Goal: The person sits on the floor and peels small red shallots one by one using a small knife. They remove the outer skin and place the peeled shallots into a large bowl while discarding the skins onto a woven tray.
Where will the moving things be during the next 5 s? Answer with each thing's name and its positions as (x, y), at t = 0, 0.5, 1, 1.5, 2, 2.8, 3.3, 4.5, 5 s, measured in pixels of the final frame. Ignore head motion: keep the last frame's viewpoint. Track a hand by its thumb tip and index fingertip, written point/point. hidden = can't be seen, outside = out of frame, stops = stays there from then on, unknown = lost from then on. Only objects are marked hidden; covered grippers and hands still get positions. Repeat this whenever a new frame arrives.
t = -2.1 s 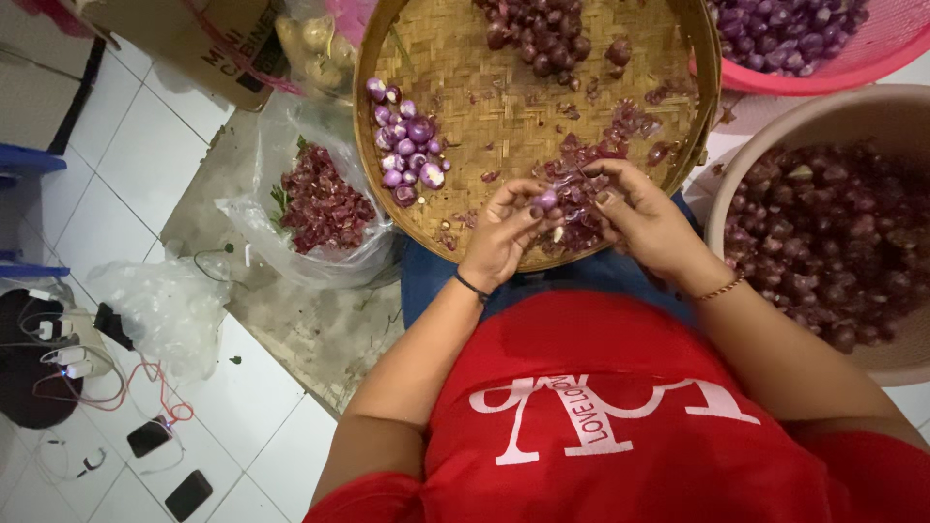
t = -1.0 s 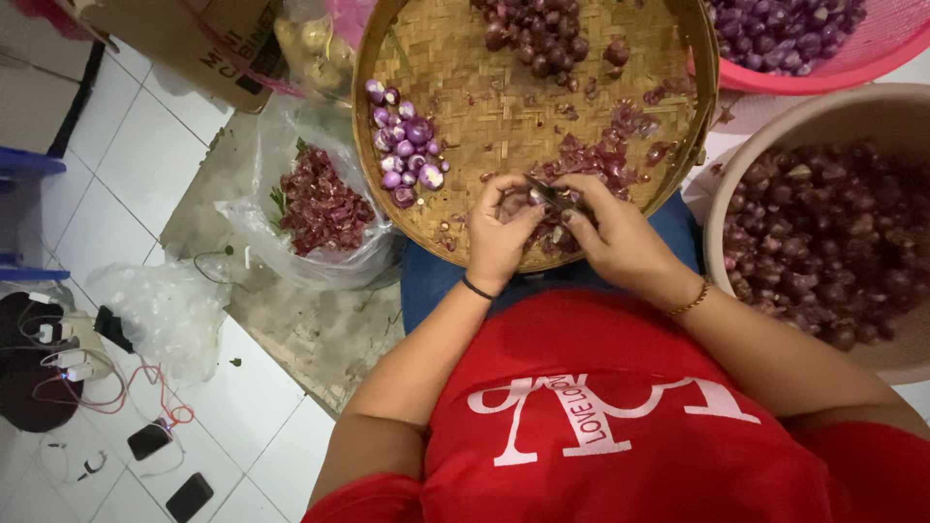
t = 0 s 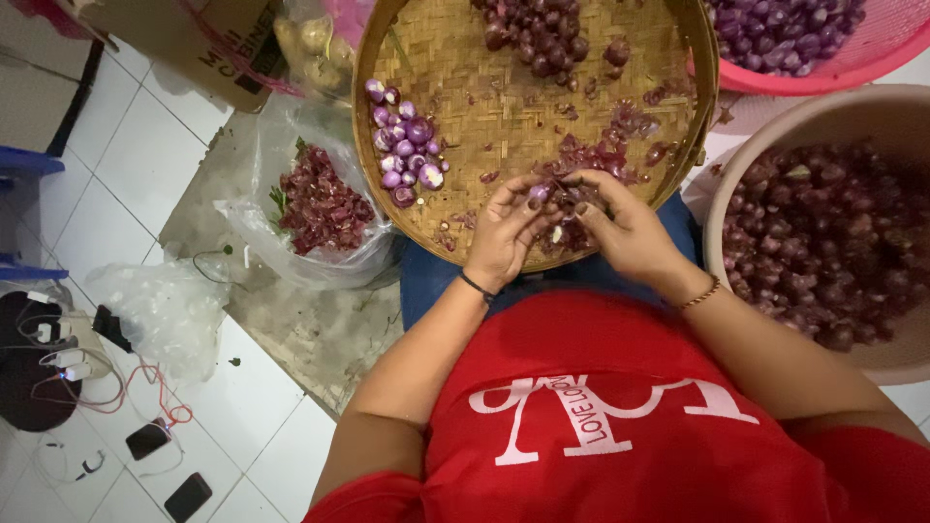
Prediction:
small dark knife: (573, 198) (603, 170) (585, 205) (641, 202) (645, 158) (559, 187) (540, 186) (559, 131) (537, 192)
small purple shallot: (539, 193) (535, 195) (413, 161) hidden hidden hidden hidden hidden hidden
round red shallot: (616, 52) (616, 52) (616, 52) (642, 26) (613, 52) (533, 201) (523, 199) (508, 174) (515, 191)
left hand: (534, 202)/(538, 179) (520, 202)/(532, 181) (420, 163)/(413, 150) (615, 76)/(621, 55) (608, 93)/(612, 76) (539, 195)/(541, 179) (531, 197)/(539, 191) (507, 178)/(519, 169) (528, 203)/(528, 180)
right hand: (577, 211)/(567, 182) (602, 193)/(595, 162) (586, 226)/(586, 205) (626, 220)/(625, 193) (659, 174)/(643, 150) (551, 217)/(550, 170) (553, 203)/(536, 177) (574, 134)/(555, 109) (558, 211)/(549, 174)

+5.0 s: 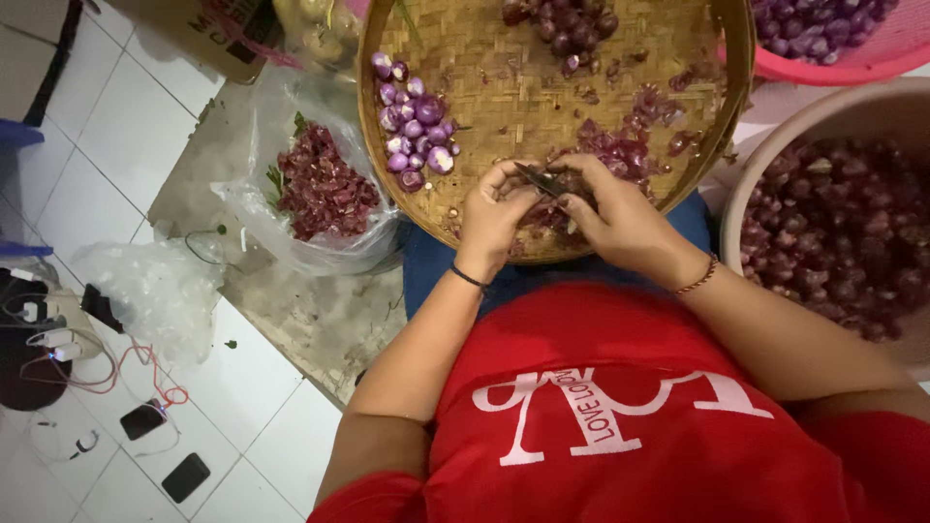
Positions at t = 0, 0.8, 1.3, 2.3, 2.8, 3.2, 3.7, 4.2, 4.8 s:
small dark knife: (545, 182) (562, 178) (577, 183) (567, 185) (563, 186) (558, 188) (573, 183) (570, 185) (585, 174)
round red shallot: (526, 182) (556, 180) (570, 187) (541, 178) (543, 182) (538, 183) (551, 185) (543, 180) (536, 170)
left hand: (534, 191)/(535, 168) (554, 196)/(556, 187) (555, 198)/(555, 169) (539, 189)/(530, 166) (544, 193)/(534, 171) (544, 195)/(533, 170) (548, 198)/(538, 170) (537, 188)/(533, 153) (535, 183)/(532, 157)
right hand: (566, 201)/(558, 162) (587, 198)/(584, 176) (582, 195)/(571, 185) (586, 204)/(577, 172) (576, 203)/(566, 176) (577, 210)/(568, 177) (585, 196)/(571, 174) (581, 201)/(569, 176) (589, 194)/(576, 162)

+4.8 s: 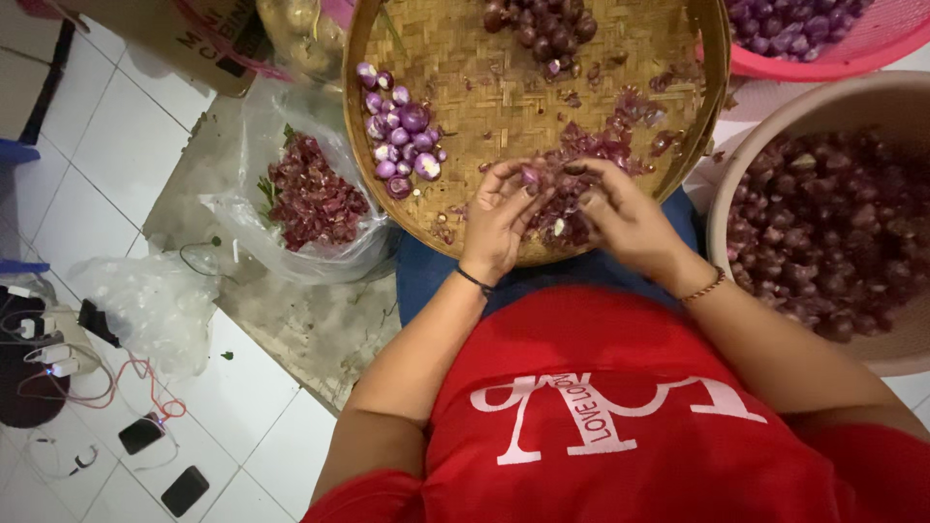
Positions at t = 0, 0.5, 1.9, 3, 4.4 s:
small dark knife: (578, 180) (561, 191) (561, 192) (552, 193) (602, 184)
left hand: (529, 190)/(525, 164) (534, 187)/(527, 168) (525, 186)/(527, 173) (541, 203)/(534, 187) (485, 101)/(483, 91)
right hand: (582, 200)/(569, 168) (572, 206)/(557, 174) (575, 209)/(558, 176) (571, 211)/(562, 173) (613, 197)/(595, 172)

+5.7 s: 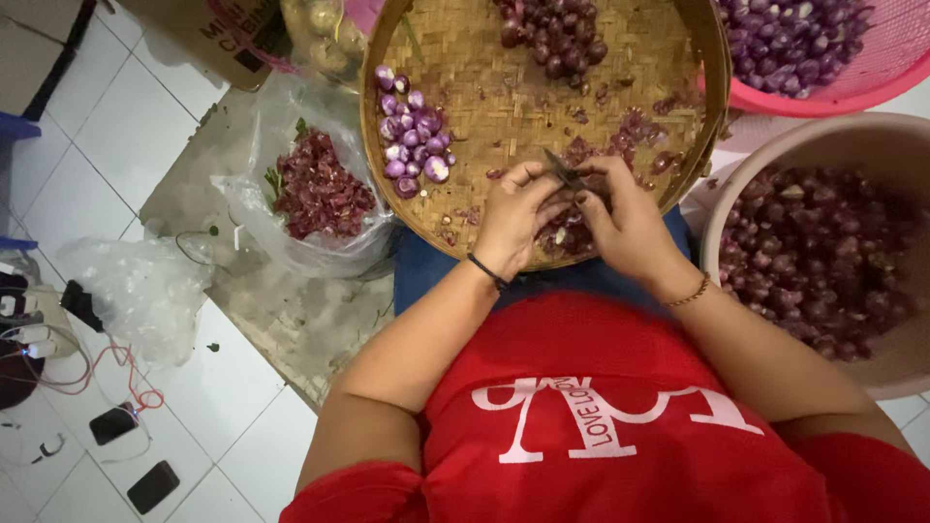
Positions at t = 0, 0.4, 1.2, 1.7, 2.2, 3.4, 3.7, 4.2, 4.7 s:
small dark knife: (568, 176) (585, 188) (572, 191) (572, 187) (582, 197) (568, 193) (571, 195) (583, 191) (569, 188)
left hand: (551, 177)/(556, 174) (554, 175)/(560, 156) (549, 190)/(548, 171) (554, 189)/(551, 174) (557, 187)/(562, 159) (542, 184)/(544, 161) (543, 190)/(551, 170) (550, 189)/(554, 164) (550, 189)/(557, 162)

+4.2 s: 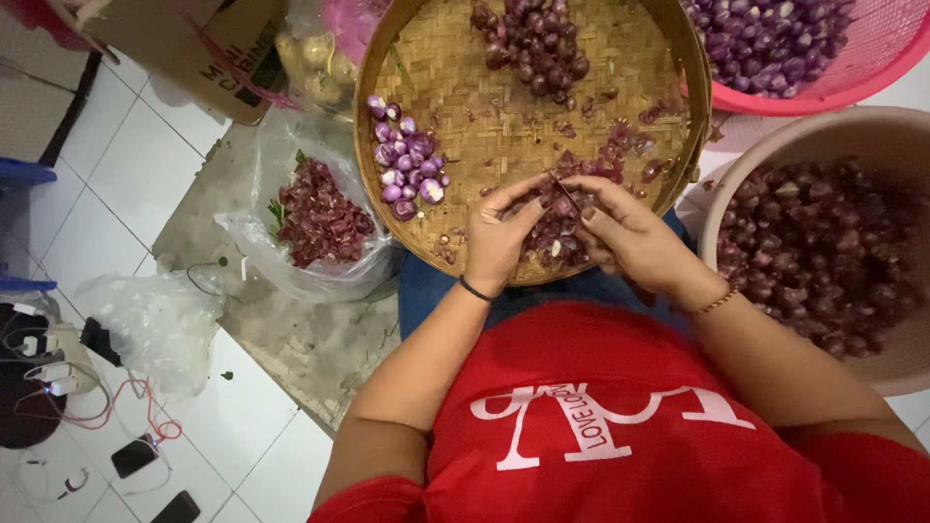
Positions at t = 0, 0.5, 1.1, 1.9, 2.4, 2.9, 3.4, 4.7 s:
small dark knife: (573, 203) (558, 202) (573, 203) (587, 194) (608, 180) (641, 178) (649, 166) (554, 201)
small dark red shallot: hidden hidden hidden hidden hidden hidden (586, 119) (535, 193)
left hand: (542, 203)/(544, 179) (541, 203)/(547, 177) (548, 204)/(558, 170) (540, 197)/(545, 176) (483, 186)/(490, 167) (557, 124)/(566, 114) (575, 124)/(583, 110) (536, 200)/(540, 178)
right hand: (585, 217)/(564, 190) (582, 226)/(561, 189) (585, 219)/(565, 191) (597, 206)/(579, 175) (613, 198)/(602, 166) (636, 199)/(633, 182) (651, 192)/(644, 169) (572, 223)/(562, 182)

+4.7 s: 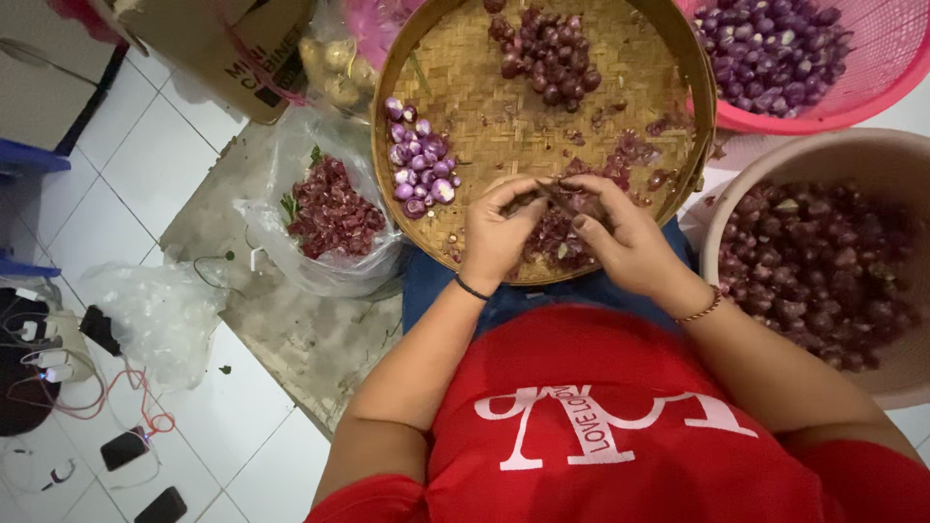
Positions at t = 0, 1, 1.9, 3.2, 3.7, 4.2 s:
small dark knife: (561, 202) (561, 199) (616, 154) (562, 201) (579, 199) (581, 205)
left hand: (542, 201)/(547, 179) (547, 211)/(547, 199) (540, 204)/(550, 182) (547, 205)/(549, 189) (549, 211)/(556, 191) (551, 210)/(557, 192)
right hand: (578, 225)/(569, 184) (578, 219)/(573, 191) (601, 187)/(603, 161) (584, 222)/(577, 185) (585, 215)/(573, 194) (593, 212)/(577, 198)

